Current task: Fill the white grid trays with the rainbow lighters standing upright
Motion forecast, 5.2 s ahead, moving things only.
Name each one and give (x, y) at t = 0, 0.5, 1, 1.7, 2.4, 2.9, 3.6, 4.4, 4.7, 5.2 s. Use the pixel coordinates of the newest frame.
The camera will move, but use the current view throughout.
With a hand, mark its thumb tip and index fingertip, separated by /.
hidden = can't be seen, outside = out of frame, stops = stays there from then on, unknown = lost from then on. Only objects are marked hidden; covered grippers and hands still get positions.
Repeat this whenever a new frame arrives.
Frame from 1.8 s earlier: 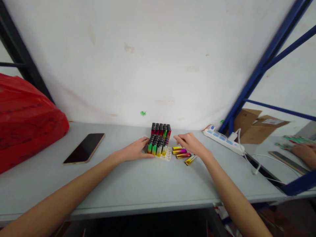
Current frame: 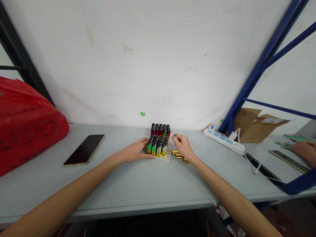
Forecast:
silver and gold lighter: (175, 136) (172, 148) (166, 150) hidden hidden hidden hidden hidden hidden hidden
magenta and gold lighter: (176, 152) (176, 152) (176, 152) (176, 152) (182, 134) (178, 137) (177, 135) (170, 144) stops
red and gold lighter: (180, 157) (180, 157) (180, 157) (180, 157) (180, 157) (180, 157) (180, 157) (180, 157) (180, 157) (181, 141)
right hand: (171, 135)/(177, 143) (168, 140)/(172, 145) (165, 151)/(169, 155) (181, 151)/(181, 149) (182, 128)/(182, 132) (177, 128)/(177, 141) (177, 127)/(172, 137) (168, 144)/(170, 143) (175, 149)/(175, 148) (178, 142)/(178, 142)

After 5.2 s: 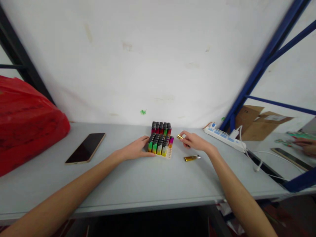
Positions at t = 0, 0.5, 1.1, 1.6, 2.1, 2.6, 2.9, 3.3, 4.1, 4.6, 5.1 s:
red and gold lighter: (182, 139) (183, 133) (181, 136) (181, 133) (174, 141) (172, 143) stops
silver and gold lighter: (192, 158) (192, 158) (192, 158) (192, 158) (192, 158) (192, 158) (192, 158) (185, 143) (179, 131) (180, 130) (173, 149)
right hand: (179, 140)/(179, 140) (180, 127)/(181, 136) (178, 128)/(183, 139) (181, 124)/(176, 135) (173, 138)/(177, 139) (168, 145)/(176, 148) (185, 159)/(186, 154) (182, 144)/(184, 143) (175, 128)/(180, 138) (176, 130)/(178, 136) (170, 148)/(174, 150)

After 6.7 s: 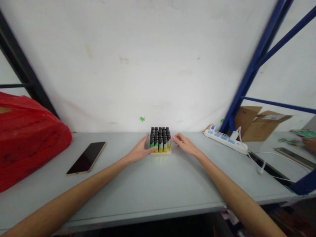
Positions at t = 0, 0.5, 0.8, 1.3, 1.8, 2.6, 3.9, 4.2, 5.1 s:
white grid tray for lighters: (161, 145) (160, 146) (158, 148) (159, 148) (159, 148) (157, 147) (134, 143) stops
white grid tray for lighters: (160, 132) (160, 132) (160, 132) (160, 132) (160, 132) (172, 140) (173, 139) (171, 142) (168, 145)
left hand: (157, 145)/(154, 135) (152, 127)/(160, 129) (148, 129)/(159, 131) (147, 144)/(149, 141) (146, 145)/(148, 143) (155, 155)/(154, 138) (172, 152)/(162, 134) (179, 148)/(164, 129) (172, 152)/(167, 132)

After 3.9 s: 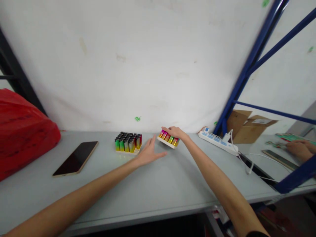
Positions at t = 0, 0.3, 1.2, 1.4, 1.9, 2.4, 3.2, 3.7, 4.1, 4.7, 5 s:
white grid tray for lighters: (167, 140) (166, 143) (161, 146) (160, 147) (160, 147) (160, 147) (161, 147) (160, 147) (161, 148) (160, 147) (158, 147)
left hand: (166, 153)/(157, 134) (173, 149)/(159, 130) (167, 153)/(162, 133) (166, 153)/(163, 135) (167, 154)/(164, 136) (167, 154)/(164, 136) (167, 155)/(162, 134) (163, 157)/(162, 133) (164, 159)/(164, 139) (165, 159)/(164, 140) (162, 156)/(163, 139)

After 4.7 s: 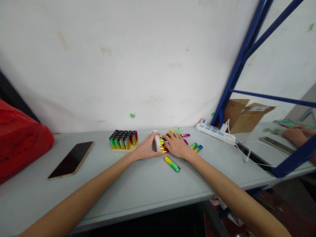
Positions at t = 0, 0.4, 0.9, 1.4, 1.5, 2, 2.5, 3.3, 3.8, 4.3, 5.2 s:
white grid tray for lighters: (123, 142) (123, 142) (123, 142) (123, 142) (123, 142) (123, 142) (123, 142) (133, 141) (145, 143) stops
white grid tray for lighters: (157, 143) (155, 143) (153, 143) (151, 137) (155, 130) (162, 129) stops
left hand: (163, 154)/(161, 135) (160, 152)/(160, 134) (158, 156)/(159, 134) (153, 144)/(155, 127) (153, 133)/(153, 122) (160, 131)/(158, 123) (124, 153)/(107, 136) (139, 149)/(124, 127) (148, 154)/(146, 126) (153, 155)/(145, 128) (153, 155)/(152, 136)
right hand: (164, 143)/(162, 138) (157, 147)/(157, 138) (159, 149)/(158, 140) (166, 136)/(165, 131) (169, 134)/(169, 130) (172, 130)/(170, 129) (179, 139)/(168, 138) (164, 156)/(159, 150) (168, 137)/(165, 133) (147, 126)/(149, 118) (152, 134)/(153, 136)

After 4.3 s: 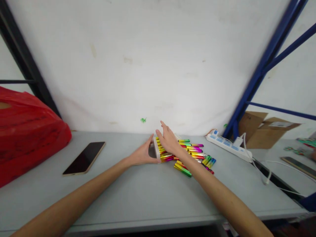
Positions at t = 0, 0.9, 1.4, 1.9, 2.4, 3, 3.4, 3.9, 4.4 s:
left hand: (161, 162)/(155, 133) (162, 163)/(162, 142) (162, 164)/(162, 142) (162, 164)/(162, 142) (161, 164)/(157, 137) stops
right hand: (158, 131)/(160, 123) (161, 140)/(162, 142) (169, 139)/(169, 143) (172, 140)/(174, 144) (162, 145)/(160, 141) (163, 147)/(163, 147) (160, 149)/(157, 147) (162, 148)/(161, 149) (158, 153)/(157, 149)

